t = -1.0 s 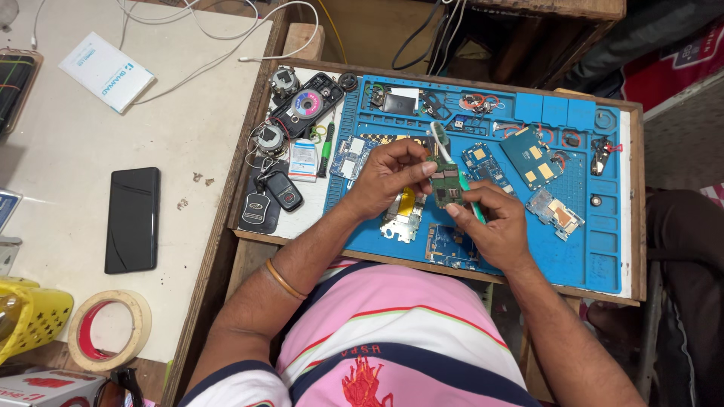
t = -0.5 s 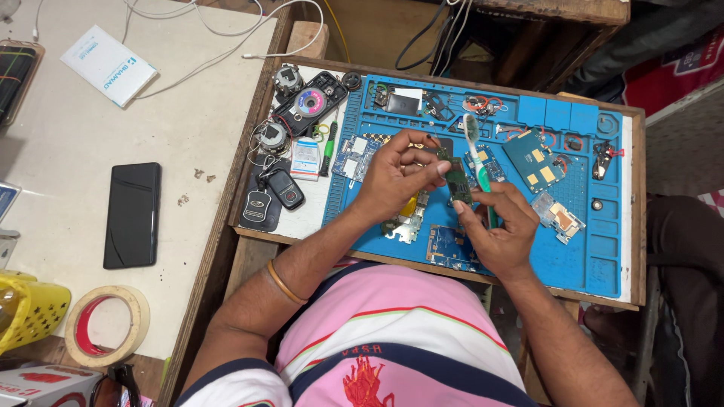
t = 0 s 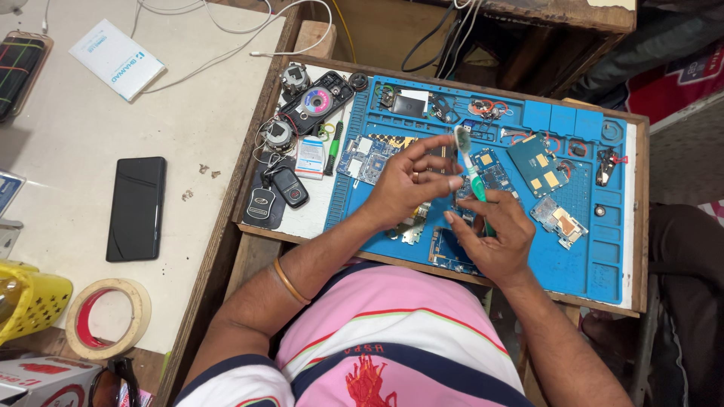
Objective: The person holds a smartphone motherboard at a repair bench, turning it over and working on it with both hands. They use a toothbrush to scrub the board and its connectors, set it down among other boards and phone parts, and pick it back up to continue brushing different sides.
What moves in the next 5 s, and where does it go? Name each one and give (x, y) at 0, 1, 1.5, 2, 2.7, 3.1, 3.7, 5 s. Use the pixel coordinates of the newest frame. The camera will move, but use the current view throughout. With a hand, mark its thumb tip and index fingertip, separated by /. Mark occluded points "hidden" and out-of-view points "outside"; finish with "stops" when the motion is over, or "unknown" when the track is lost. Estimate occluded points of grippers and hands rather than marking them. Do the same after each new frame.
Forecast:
small green phone motherboard: (459, 188) (445, 164) (430, 140) (440, 150) (425, 132) (452, 173) (435, 156) (427, 156)
green and white toothbrush: (475, 181) (469, 173) (453, 183) (462, 178) (452, 178) (466, 176) (466, 174) (473, 166)
left hand: (452, 183)/(451, 140) (436, 156)/(452, 131) (418, 136)/(430, 109) (429, 150)/(440, 121) (416, 135)/(418, 102) (442, 167)/(451, 132) (422, 148)/(447, 141) (431, 158)/(430, 125)
right hand: (449, 216)/(463, 201) (479, 196)/(480, 173) (464, 206)/(464, 182) (469, 201)/(473, 181) (463, 203)/(461, 178) (472, 199)/(472, 173) (471, 199)/(474, 172) (478, 196)/(483, 169)

